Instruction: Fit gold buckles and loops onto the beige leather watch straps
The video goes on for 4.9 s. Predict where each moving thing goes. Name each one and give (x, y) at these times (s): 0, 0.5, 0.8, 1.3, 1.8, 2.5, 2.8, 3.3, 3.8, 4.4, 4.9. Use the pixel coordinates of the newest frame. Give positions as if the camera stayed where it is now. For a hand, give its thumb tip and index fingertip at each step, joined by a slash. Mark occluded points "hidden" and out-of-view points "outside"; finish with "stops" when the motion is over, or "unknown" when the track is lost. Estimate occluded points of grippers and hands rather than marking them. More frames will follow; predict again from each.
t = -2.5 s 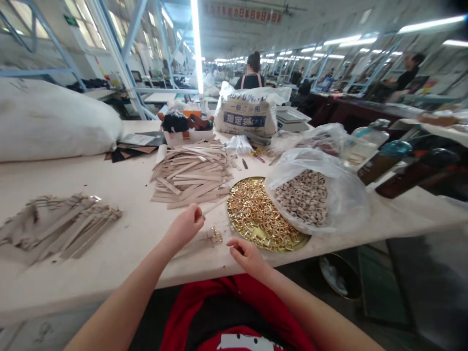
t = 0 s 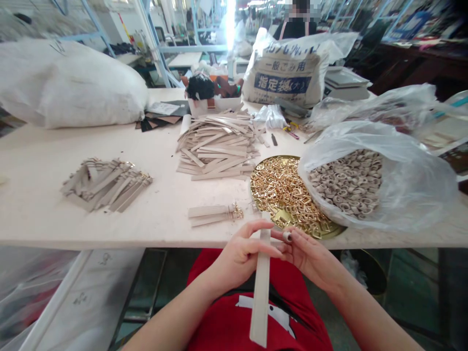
beige leather watch strap: (262, 280) (257, 256) (251, 256) (256, 237) (256, 242) (260, 231) (258, 233) (255, 243) (251, 248) (259, 241) (259, 244)
small beige leather loop: (287, 237) (267, 238) (278, 226) (280, 225) (276, 227) hidden hidden hidden hidden hidden hidden
gold buckle: hidden hidden hidden hidden hidden hidden (294, 209) (276, 217) (266, 231) (261, 239) (262, 243)
left hand: (272, 255)/(283, 259) (267, 244)/(268, 231) (263, 241)/(265, 241) (258, 242)/(265, 240) (260, 239)/(262, 252) (263, 232)/(261, 227) (260, 230)/(261, 243) (269, 222)/(270, 232) (266, 229)/(263, 239) (265, 242)/(265, 246) (266, 239)/(264, 250)
right hand: (290, 233)/(284, 235) (272, 236)/(272, 241) (284, 227)/(283, 226) (282, 224)/(278, 228) (280, 226)/(278, 227) (263, 237)/(265, 222) (295, 208)/(296, 210) (281, 219)/(278, 220) (268, 236)/(268, 235) (267, 236)/(269, 238) (269, 235)/(267, 241)

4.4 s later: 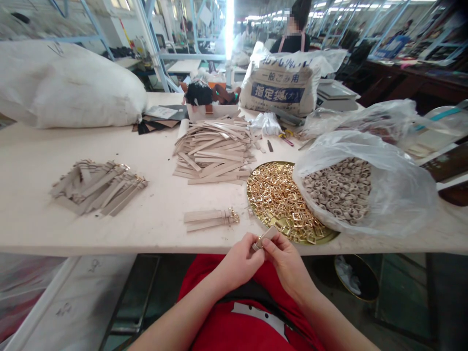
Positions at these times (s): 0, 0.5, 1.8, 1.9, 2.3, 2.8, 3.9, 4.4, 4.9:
beige leather watch strap: (255, 247) (255, 249) (242, 251) (244, 251) (248, 245) (258, 235) (264, 242) hidden hidden
gold buckle: (257, 245) (258, 248) hidden hidden hidden hidden (267, 241) hidden hidden
small beige leather loop: hidden hidden hidden hidden (327, 188) (277, 225) (271, 242) hidden hidden
left hand: (261, 248)/(261, 251) (262, 245)/(260, 255) (257, 233)/(253, 243) (260, 235)/(255, 244) (263, 235)/(260, 245) (266, 232)/(263, 243) (264, 244)/(259, 239) unknown
right hand: (263, 242)/(265, 244) (265, 241)/(263, 246) (321, 192)/(316, 191) (328, 188)/(323, 188) (328, 191)/(325, 187) (281, 223)/(276, 220) (282, 232)/(271, 239) (266, 251)/(266, 253) unknown

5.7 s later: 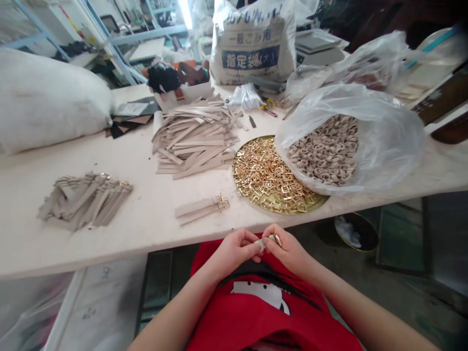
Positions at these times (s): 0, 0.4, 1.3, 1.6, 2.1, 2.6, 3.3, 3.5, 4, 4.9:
beige leather watch strap: (261, 244) (261, 252) (253, 246) (230, 224) (185, 207) (70, 201) hidden hidden hidden hidden
gold buckle: (276, 239) (273, 246) (263, 243) (240, 219) (200, 196) hidden hidden hidden hidden hidden
small bunch of buckled beige straps: (202, 208) (202, 208) (202, 208) (202, 208) (187, 208) (64, 197) hidden hidden hidden hidden
beige leather watch strap: hidden hidden hidden hidden hidden hidden (197, 196) (198, 197) (236, 233) (254, 255)
left hand: (263, 245)/(257, 245) (262, 252)/(257, 252) (257, 249)/(258, 264) (231, 229)/(228, 229) (188, 209)/(191, 197) (99, 194)/(101, 187) (212, 196)/(218, 192) (215, 200)/(215, 199) (251, 213)/(247, 213) (259, 233)/(257, 230)
right hand: (265, 239)/(265, 241) (264, 248)/(264, 250) (258, 244)/(253, 244) (238, 224)/(234, 214) (237, 221)/(234, 214) (232, 223)/(229, 218) (236, 219)/(231, 215) (268, 191)/(263, 188) (326, 162)/(320, 166) (273, 207)/(269, 206)

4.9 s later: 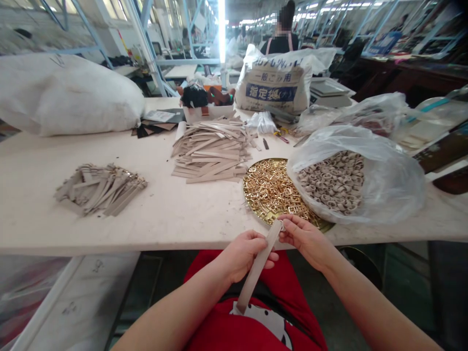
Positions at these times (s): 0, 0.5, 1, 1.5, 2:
beige leather watch strap: (260, 265) (270, 269) (272, 268) (255, 235) (251, 260)
small beige leather loop: (282, 225) (276, 221) stops
left hand: (267, 244)/(265, 241) (271, 246)/(271, 241) (271, 243)/(268, 241) (262, 236)/(256, 237) (266, 242)/(263, 236)
right hand: (283, 221)/(279, 221) (276, 219)/(273, 220) (273, 218)/(270, 219) (278, 217)/(273, 216) (274, 220)/(271, 220)

